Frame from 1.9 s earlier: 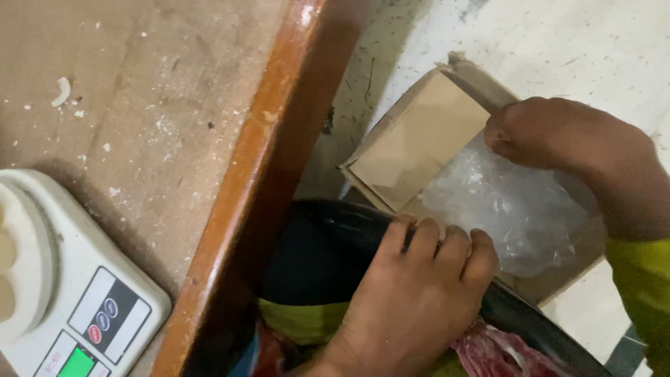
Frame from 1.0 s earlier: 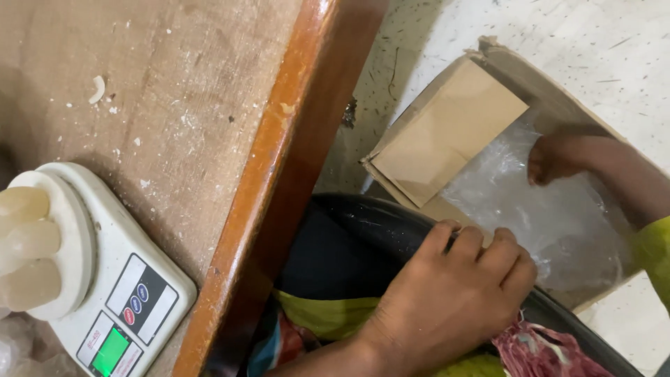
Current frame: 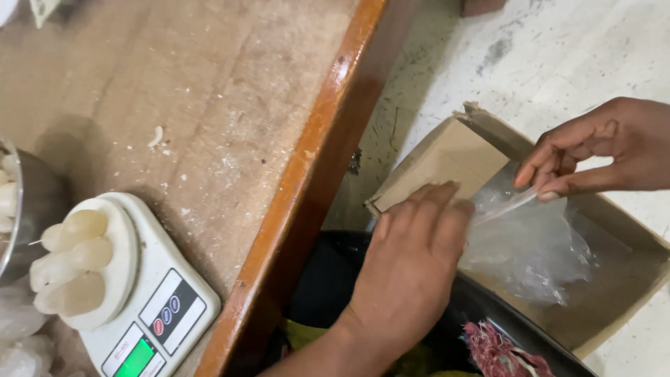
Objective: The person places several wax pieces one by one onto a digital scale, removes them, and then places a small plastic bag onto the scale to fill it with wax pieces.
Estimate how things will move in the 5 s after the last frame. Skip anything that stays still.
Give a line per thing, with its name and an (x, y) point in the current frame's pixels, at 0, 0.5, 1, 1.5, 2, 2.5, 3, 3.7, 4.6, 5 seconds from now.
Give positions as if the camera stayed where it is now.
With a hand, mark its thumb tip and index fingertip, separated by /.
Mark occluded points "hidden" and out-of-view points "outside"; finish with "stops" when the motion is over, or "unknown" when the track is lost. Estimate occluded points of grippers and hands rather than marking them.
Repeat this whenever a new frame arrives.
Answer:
small clear zip bag: (506, 207) (478, 221) (448, 228) outside outside outside outside outside outside outside
white round wax piece: hidden (62, 294) (62, 294) (62, 294) (62, 294) (88, 276) (107, 264) outside hidden hidden
left hand: (455, 244)/(466, 203) (472, 245)/(455, 223) (457, 287)/(454, 234) outside outside outside outside outside outside outside
right hand: (541, 202)/(526, 185) (528, 222)/(517, 185) (478, 259)/(469, 241) unknown

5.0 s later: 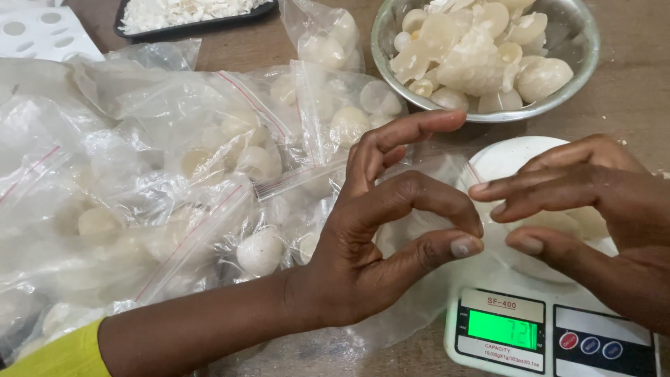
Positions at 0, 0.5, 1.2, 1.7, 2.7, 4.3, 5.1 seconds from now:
small clear zip bag: (429, 241) (490, 253) (498, 194) (507, 206) (507, 210) (512, 224) (514, 235)
tan dome wax piece: (548, 225) (548, 225) (548, 225) (548, 225) (570, 247) hidden hidden
left hand: (468, 254)/(458, 244) (457, 222)/(464, 205) (454, 190)/(472, 175) (466, 233)/(473, 214) (468, 244)/(480, 224) (478, 256)/(485, 238) (478, 259)/(486, 247)
right hand: (518, 241)/(516, 217) (577, 237)/(576, 221) (583, 236)/(591, 202) (579, 279)/(578, 188) (565, 278)/(560, 223) (581, 224)/(587, 193) (607, 201)/(633, 160)

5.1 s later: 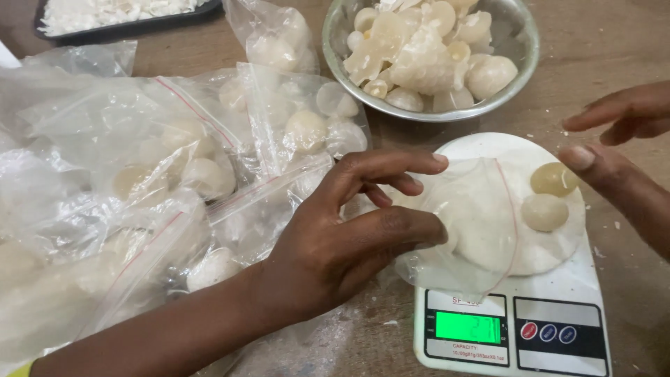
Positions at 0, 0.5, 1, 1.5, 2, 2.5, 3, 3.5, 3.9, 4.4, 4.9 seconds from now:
small clear zip bag: (461, 225) (464, 231) (453, 238) (461, 199) (339, 203) (239, 118) (233, 157) stops
pinecone-shaped wax piece: (422, 62) (422, 62) (422, 62) (422, 62) (422, 62) (422, 62) (422, 62) (448, 88) (500, 122) (524, 172) (520, 227)
beige round wax piece: (544, 212) (547, 201) (463, 247) hidden hidden hidden hidden hidden hidden hidden hidden
left hand: (428, 252)/(434, 240) (429, 256)/(438, 242) (428, 256)/(439, 237) (477, 337)/(472, 314) (304, 132)/(287, 129) (165, 46)/(129, 27) (315, 141)/(328, 80) (404, 112)/(458, 58) (479, 151)/(491, 86) (522, 215)/(518, 148) (521, 245)/(514, 177)
right hand: (542, 186)/(561, 148) (544, 230)/(541, 182) (524, 221)/(529, 182) (525, 177)/(523, 188) (522, 174)/(516, 171) (501, 191)/(506, 176) (506, 187)/(512, 169) (515, 179)/(524, 160) (523, 188)/(541, 128) (507, 201)/(514, 135) (527, 199)/(522, 161)

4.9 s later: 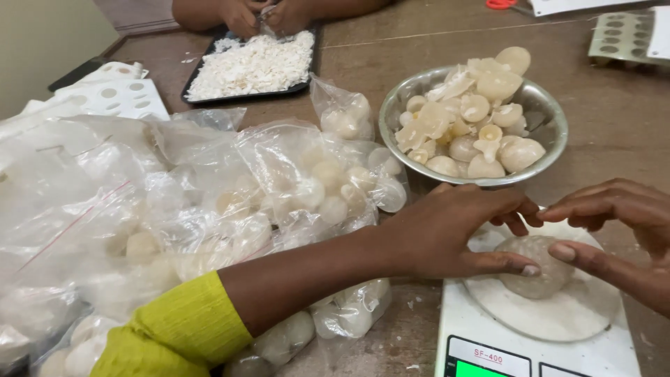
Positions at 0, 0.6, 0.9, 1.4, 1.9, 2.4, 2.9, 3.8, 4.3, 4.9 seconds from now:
pinecone-shaped wax piece: (536, 265) (525, 258) (525, 258) (525, 258) (525, 258) (526, 254) (534, 262) stops
smooth egg-shaped wax piece: (521, 154) (521, 154) (521, 154) (521, 154) (521, 154) (521, 154) (526, 156) (534, 160) (594, 153) (583, 246)
left hand: (534, 278)/(534, 223) (507, 194)/(515, 167) (496, 198)/(500, 171) (498, 207)/(505, 187) (523, 240)/(531, 203) (519, 282)/(548, 222) (524, 248)/(530, 202) (480, 210)/(502, 181) (478, 211)/(487, 184) (478, 209)/(488, 180)
right hand: (558, 251)/(553, 217) (632, 162)/(621, 173) (616, 171)/(602, 181) (620, 158)/(605, 165) (609, 165)/(609, 174) (597, 171)/(595, 180) (597, 168)/(588, 174) (524, 166)/(545, 131) (612, 139)/(589, 129) (658, 231)/(663, 197)

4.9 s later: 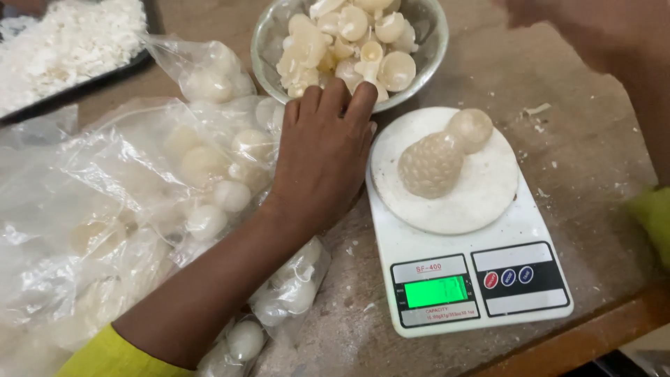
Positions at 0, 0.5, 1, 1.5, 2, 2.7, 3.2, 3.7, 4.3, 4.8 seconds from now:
small stemmed wax piece: (370, 59) (370, 59) (370, 59) (370, 59) (387, 62) (432, 132) (432, 132) (432, 132) (432, 132) hidden
left hand: (371, 129)/(369, 93) (370, 120)/(369, 89) (376, 133)/(377, 100) (368, 134)/(380, 111) (364, 133)/(376, 107) (367, 124)/(372, 103) (365, 123)/(369, 101) (367, 140)/(381, 108) (476, 241)/(514, 210) outside/(624, 335)

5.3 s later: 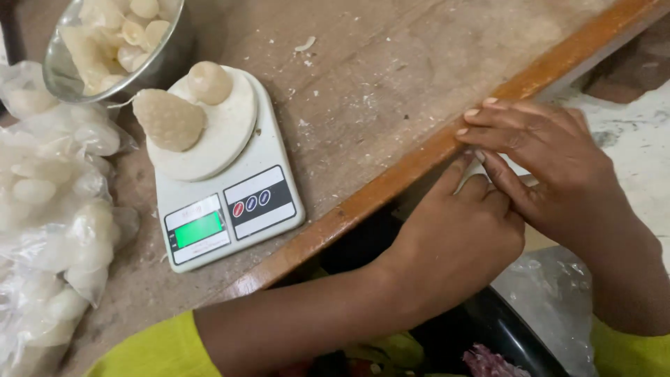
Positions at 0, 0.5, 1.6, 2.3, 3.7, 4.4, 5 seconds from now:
left hand: (493, 237)/(494, 214) (478, 223)/(475, 220) (470, 227)/(463, 231) (466, 238)/(465, 238) (476, 250)/(481, 243) (476, 249)/(483, 241) (491, 256)/(498, 248)
right hand: (475, 160)/(468, 138) (471, 159)/(463, 136) (524, 253)/(522, 237) (507, 273)/(510, 256) (555, 270)/(542, 263) (566, 274)/(580, 267) (545, 310)/(532, 305)

